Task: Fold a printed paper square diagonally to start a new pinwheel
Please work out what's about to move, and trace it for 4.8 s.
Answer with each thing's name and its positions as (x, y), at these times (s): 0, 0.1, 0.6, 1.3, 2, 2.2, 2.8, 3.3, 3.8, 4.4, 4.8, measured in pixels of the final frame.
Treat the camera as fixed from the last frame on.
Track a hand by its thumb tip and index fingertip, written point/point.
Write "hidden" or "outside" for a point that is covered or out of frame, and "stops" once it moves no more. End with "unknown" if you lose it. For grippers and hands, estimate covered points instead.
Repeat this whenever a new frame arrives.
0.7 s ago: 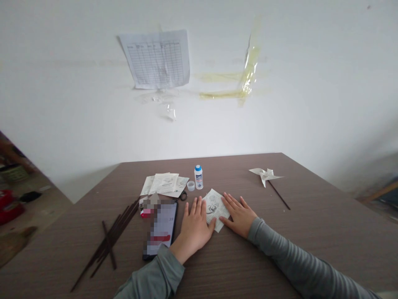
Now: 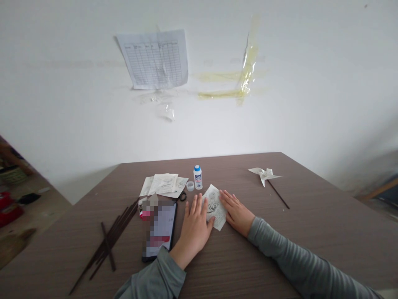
left hand: (208, 216)/(208, 201) (208, 216)/(213, 203) (207, 217)/(207, 203) (201, 211)/(204, 200) (203, 213)/(210, 205) (204, 213)/(213, 208) (214, 238)/(213, 209) (211, 229)/(212, 212) (209, 218)/(212, 212) (206, 210)/(206, 219) (202, 211)/(210, 202)
right hand: (226, 213)/(213, 200) (224, 216)/(210, 204) (225, 215)/(213, 202) (228, 207)/(223, 206) (225, 216)/(219, 213) (224, 219)/(218, 215) (222, 230)/(217, 213) (223, 225)/(216, 213) (223, 222)/(219, 213) (223, 205)/(227, 211) (226, 205)/(222, 200)

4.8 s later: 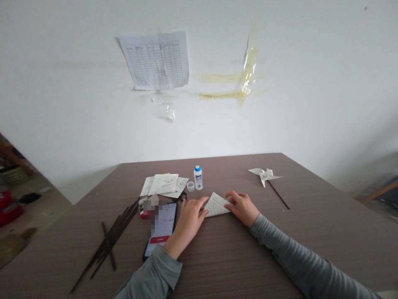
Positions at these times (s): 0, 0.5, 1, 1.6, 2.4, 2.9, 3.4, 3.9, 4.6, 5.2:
left hand: (202, 211)/(210, 202) (206, 211)/(210, 212) (204, 209)/(209, 209) (205, 208)/(210, 210) (204, 208)/(209, 210) (207, 208)/(212, 206) (209, 208)/(213, 203) (213, 211)/(212, 201) stops
right hand: (226, 205)/(222, 200) (226, 208)/(221, 207) (225, 207)/(222, 205) (225, 207)/(221, 205) (225, 207)/(221, 206) (224, 208)/(222, 208) (224, 208)/(222, 208) (220, 211)/(221, 208) (226, 211)/(222, 199) (237, 211)/(232, 198)

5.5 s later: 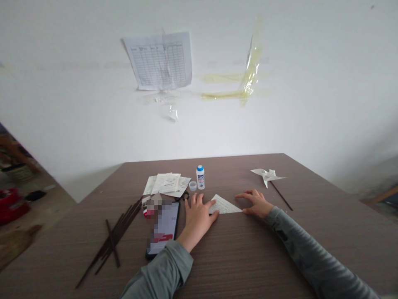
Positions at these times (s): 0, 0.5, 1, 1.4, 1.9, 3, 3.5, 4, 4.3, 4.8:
left hand: (215, 212)/(214, 201) (214, 212)/(214, 201) (215, 211)/(214, 201) (215, 211)/(215, 201) (215, 211)/(215, 201) (217, 212)/(215, 202) (216, 212)/(214, 201) (208, 212)/(210, 202) (202, 213)/(207, 204) (196, 215)/(202, 201)
right hand: (244, 212)/(234, 198) (224, 212)/(222, 205) (221, 213)/(222, 203) (231, 213)/(225, 200) (245, 213)/(233, 200) (225, 206)/(223, 197) (225, 211)/(220, 200) stops

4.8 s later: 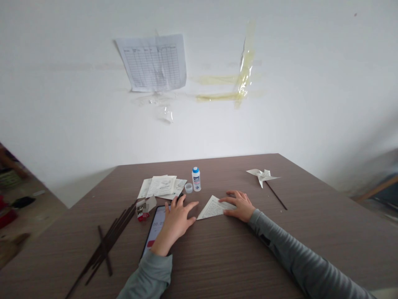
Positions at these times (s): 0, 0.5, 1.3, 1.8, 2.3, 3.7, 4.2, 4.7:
left hand: (190, 218)/(196, 203) (206, 212)/(208, 204) (207, 215)/(207, 205) (194, 217)/(201, 206) (192, 216)/(201, 202) (193, 219)/(198, 209) (192, 216)/(198, 208) (193, 214)/(201, 208)
right hand: (223, 213)/(218, 202) (221, 214)/(214, 203) (222, 213)/(217, 202) (236, 212)/(228, 201) (235, 206)/(228, 203) (234, 212)/(225, 201) (229, 210)/(223, 200) (227, 208)/(221, 201)

